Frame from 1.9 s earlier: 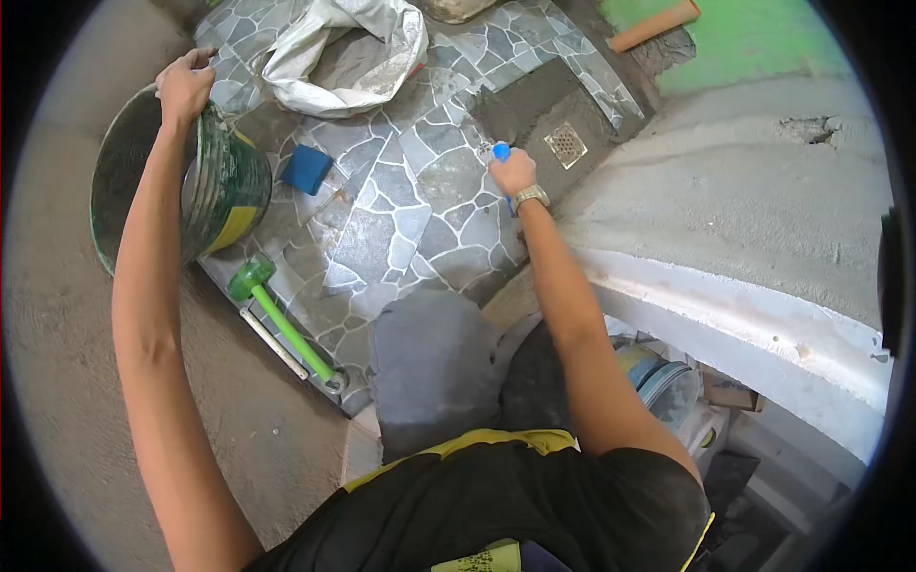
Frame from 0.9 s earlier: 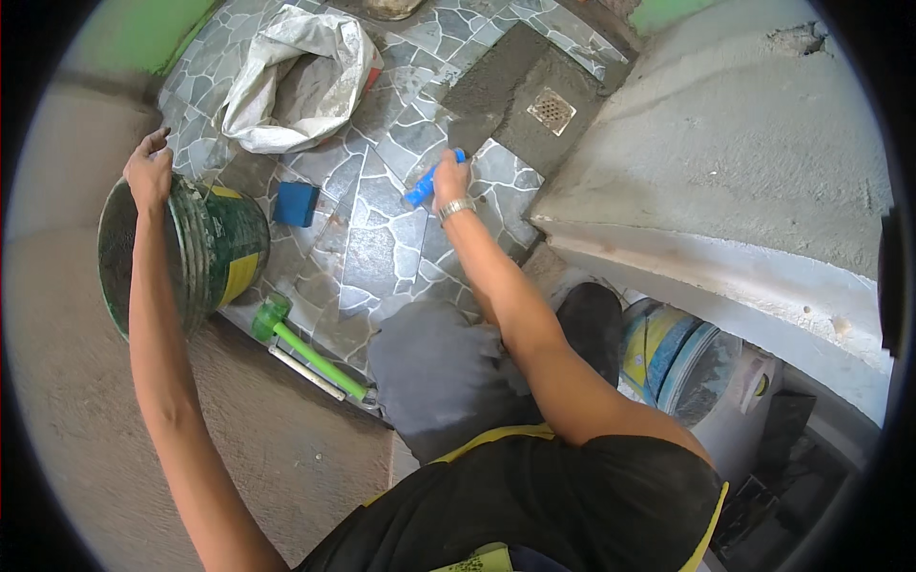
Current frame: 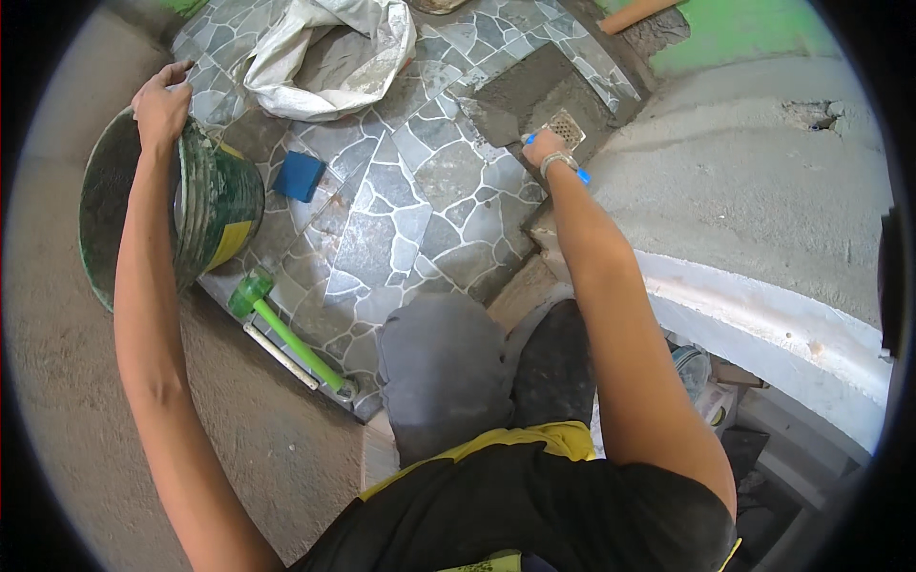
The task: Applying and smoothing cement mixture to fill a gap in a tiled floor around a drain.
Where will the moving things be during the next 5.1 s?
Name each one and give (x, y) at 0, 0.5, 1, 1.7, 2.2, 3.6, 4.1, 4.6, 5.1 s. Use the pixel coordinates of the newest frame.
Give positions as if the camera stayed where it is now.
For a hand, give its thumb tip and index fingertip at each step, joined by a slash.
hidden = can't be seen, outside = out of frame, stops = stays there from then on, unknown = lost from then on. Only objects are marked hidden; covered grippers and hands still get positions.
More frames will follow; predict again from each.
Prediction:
trowel with blue handle: (524, 137) (543, 114) (556, 103) (576, 87) (588, 108) (668, 429) (644, 416) (618, 458) (612, 448)
blue and yellow mortar bucket: (690, 372) (690, 372) (690, 372) (690, 372) (690, 372) (690, 372) (655, 394) (654, 464) (648, 460)
left hand: (181, 80)/(186, 57) (179, 83)/(183, 60) (174, 92)/(179, 68) (170, 96)/(174, 74) (173, 95)/(178, 70) (511, 277)/(515, 206) (680, 364)/(691, 351) (677, 449)/(692, 449) (669, 448)/(686, 449)
right hand: (529, 143)/(536, 137) (553, 120)/(561, 116) (560, 104)/(568, 103) (582, 96)/(591, 96) (582, 108)/(593, 114) (670, 447)/(672, 446) (640, 428)/(638, 425) (623, 447)/(623, 444) (612, 441)/(611, 437)

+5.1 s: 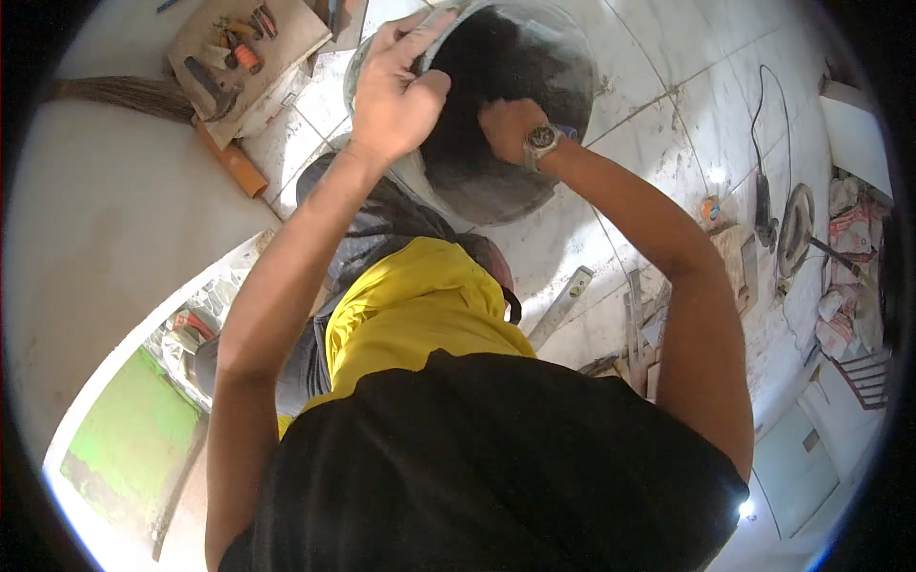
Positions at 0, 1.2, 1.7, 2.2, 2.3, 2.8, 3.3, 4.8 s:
trowel with blue handle: (524, 126) (470, 138) (425, 91) (456, 49) (452, 58) (330, 95) (232, 315) (211, 259)
blue and yellow mortar bucket: (490, 112) (483, 103) (415, 68) (388, 70) (372, 91) (369, 103) stops
left hand: (437, 77)/(460, 16) (403, 85)/(402, 27) (267, 65)/(289, 50) (259, 167)/(257, 145) (268, 256)/(277, 228) (200, 462)/(196, 457) (215, 427)/(211, 437) (223, 431)/(222, 447)
right hand: (500, 132)/(499, 126) (477, 147)/(483, 127) (459, 95)/(478, 91) (467, 51)/(487, 53) (457, 60)/(475, 61) (363, 98)/(368, 98) (231, 315)/(236, 307) (220, 277)/(217, 254)

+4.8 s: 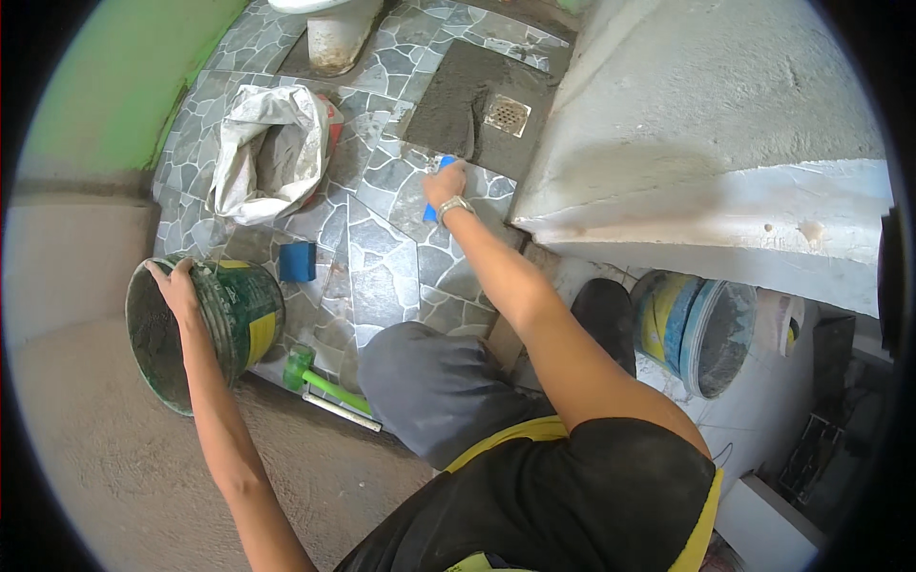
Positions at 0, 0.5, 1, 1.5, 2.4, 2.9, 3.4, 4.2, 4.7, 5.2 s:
trowel with blue handle: (451, 154) (467, 134) (465, 130) (463, 139) (476, 137) (481, 102) (454, 140) (467, 140) (483, 127) (464, 148)
right hand: (431, 174)/(459, 163) (459, 142)/(469, 146) (457, 128)/(457, 138) (457, 141)/(454, 155) (468, 144)/(483, 141) (483, 112)/(495, 108) (439, 136)/(440, 146) (469, 149)/(479, 134) (481, 131)/(490, 115) (464, 160)/(482, 139)

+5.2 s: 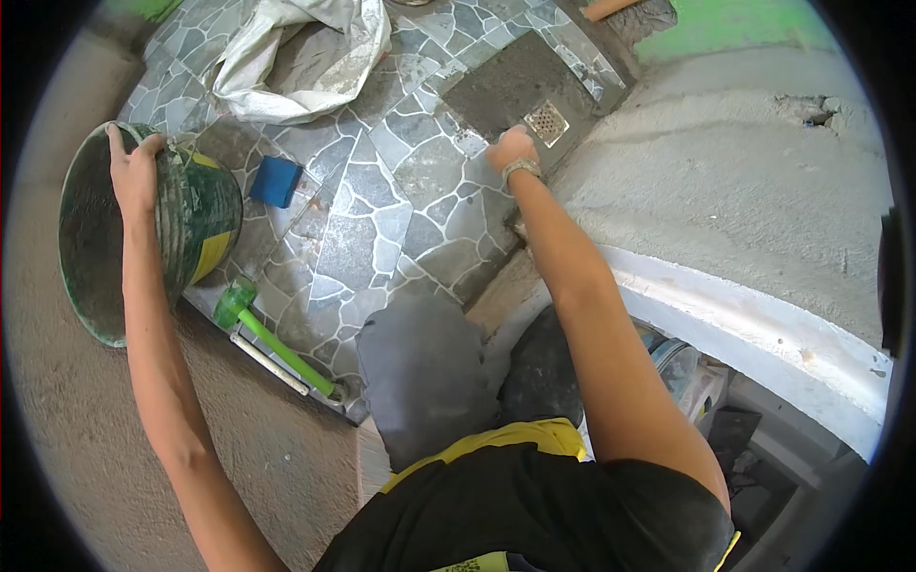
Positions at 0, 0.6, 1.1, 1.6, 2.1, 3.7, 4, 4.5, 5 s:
trowel with blue handle: (497, 134) (508, 110) (504, 128) (506, 114) (533, 97) (497, 111) (503, 108) (500, 111) (517, 104)
right hand: (491, 146)/(517, 133) (511, 111)/(533, 107) (495, 141)/(517, 130) (507, 114)/(528, 106) (540, 91)/(560, 92) (495, 99)/(485, 105) (498, 98)/(490, 105) (492, 120)/(499, 126) (513, 113)/(522, 113)

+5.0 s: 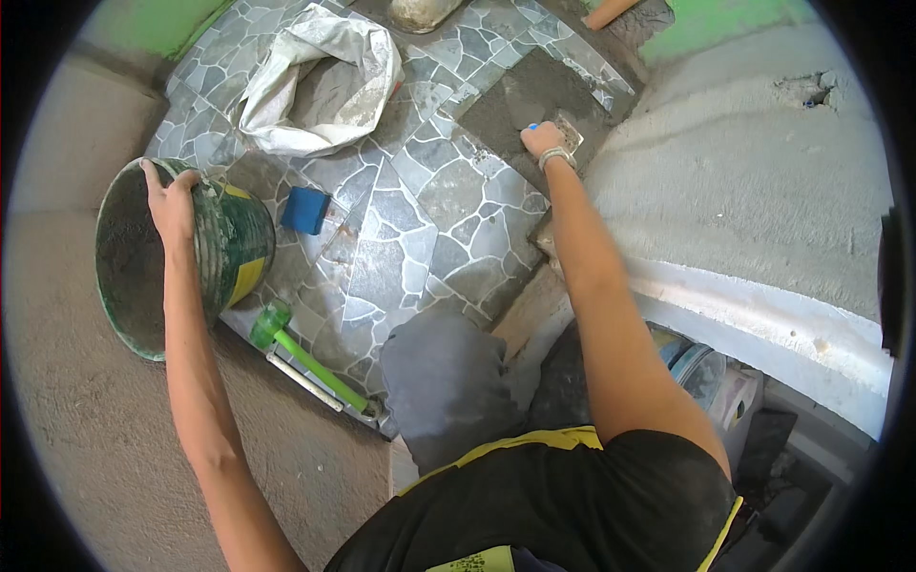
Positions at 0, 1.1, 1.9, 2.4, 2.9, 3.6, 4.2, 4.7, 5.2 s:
trowel with blue handle: (530, 122) (559, 92) (549, 94) (543, 86) (568, 101) (520, 137) (524, 142) (523, 141) (517, 139)
right hand: (527, 131)/(536, 130) (552, 97)/(560, 98) (540, 79)/(542, 87) (548, 79)/(535, 85) (571, 92)/(560, 97) (507, 128)/(500, 139) (512, 141)/(511, 152) (512, 139)/(508, 152) (504, 137)/(501, 146)

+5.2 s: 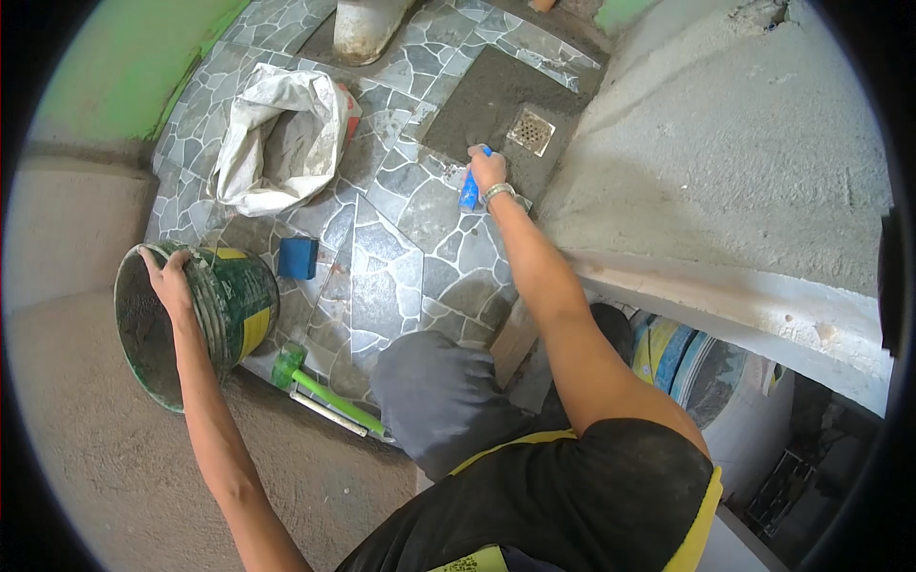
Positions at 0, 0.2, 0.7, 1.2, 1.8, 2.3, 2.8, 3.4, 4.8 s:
trowel with blue handle: (485, 144) (480, 135) (500, 133) (497, 125) (503, 118) (463, 143) (470, 117) (495, 114) (508, 91)
right hand: (471, 146)/(471, 156) (474, 141)/(484, 145) (500, 144)/(511, 136) (502, 137)/(514, 131) (497, 115)/(500, 122) (460, 126)/(458, 142) (468, 99)/(463, 116) (490, 120)/(501, 120) (504, 96)/(514, 97)

